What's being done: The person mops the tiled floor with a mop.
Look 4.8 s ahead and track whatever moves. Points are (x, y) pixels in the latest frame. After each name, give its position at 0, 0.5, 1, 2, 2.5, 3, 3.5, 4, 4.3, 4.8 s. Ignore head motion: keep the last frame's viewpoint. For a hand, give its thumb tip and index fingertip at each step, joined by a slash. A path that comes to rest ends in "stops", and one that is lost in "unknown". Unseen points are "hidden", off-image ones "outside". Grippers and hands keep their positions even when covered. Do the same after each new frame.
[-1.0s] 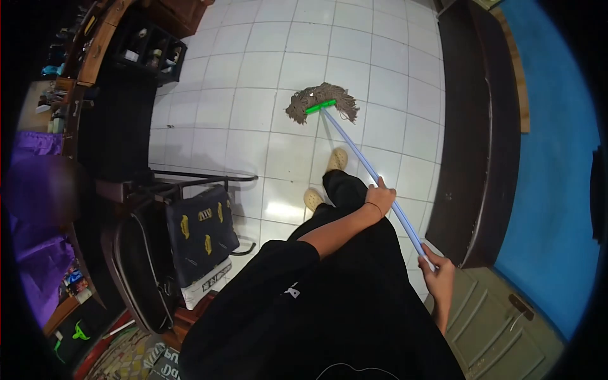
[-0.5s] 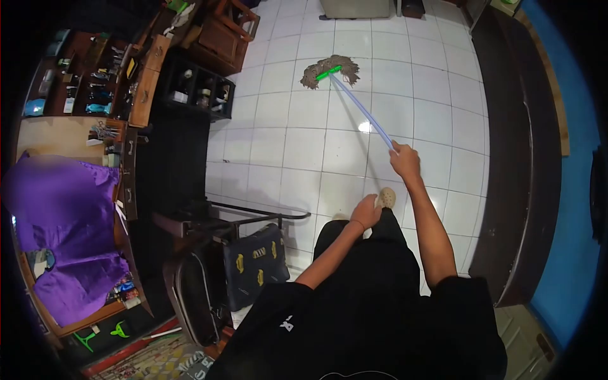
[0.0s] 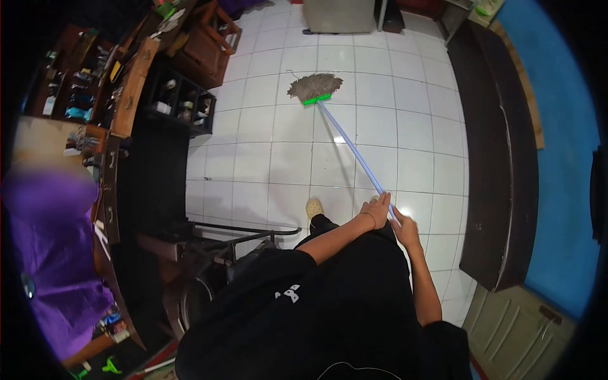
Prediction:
string mop with light blue handle and green clamp: (349, 142) (375, 232) (376, 207) (368, 123) (378, 214) (366, 197) (324, 113) (305, 116) (329, 159) (358, 228)
left hand: (384, 215)/(385, 196) (374, 274)/(394, 271) (379, 250)/(387, 248) (381, 209)/(385, 185) (386, 259)/(389, 253) (377, 234)/(381, 231) (343, 181)/(337, 169) (347, 202)/(334, 185) (363, 202)/(365, 184) (378, 280)/(380, 273)
right hand: (392, 221)/(395, 207) (397, 357)/(409, 345) (396, 330)/(403, 325) (392, 197)/(395, 184) (417, 324)/(425, 309) (417, 302)/(423, 290) (358, 166)/(359, 157) (342, 160)/(339, 160) (401, 235)/(379, 235) (408, 343)/(412, 341)

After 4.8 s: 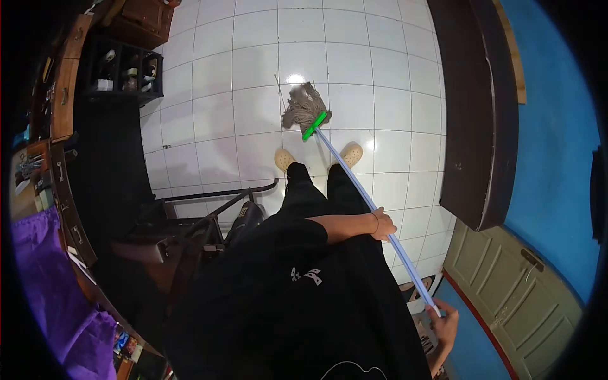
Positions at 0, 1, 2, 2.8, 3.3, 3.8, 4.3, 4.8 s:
string mop with light blue handle and green clamp: (359, 187) (325, 121) (378, 200) (283, 87) (361, 158) (383, 182) (231, 112) (185, 61)
left hand: (385, 239)/(384, 231) (354, 177)/(343, 153) (388, 226)/(392, 225) (339, 197)/(328, 181) (385, 198)/(392, 180) (408, 208)/(405, 200) (289, 138)/(278, 126) (239, 150)/(227, 142)
right hand: (430, 306)/(432, 302) (384, 205)/(386, 195) (444, 301)/(446, 286) (330, 136)/(326, 120) (429, 240)/(426, 219) (475, 270)/(474, 256) (318, 190)/(323, 178) (225, 98)/(229, 88)

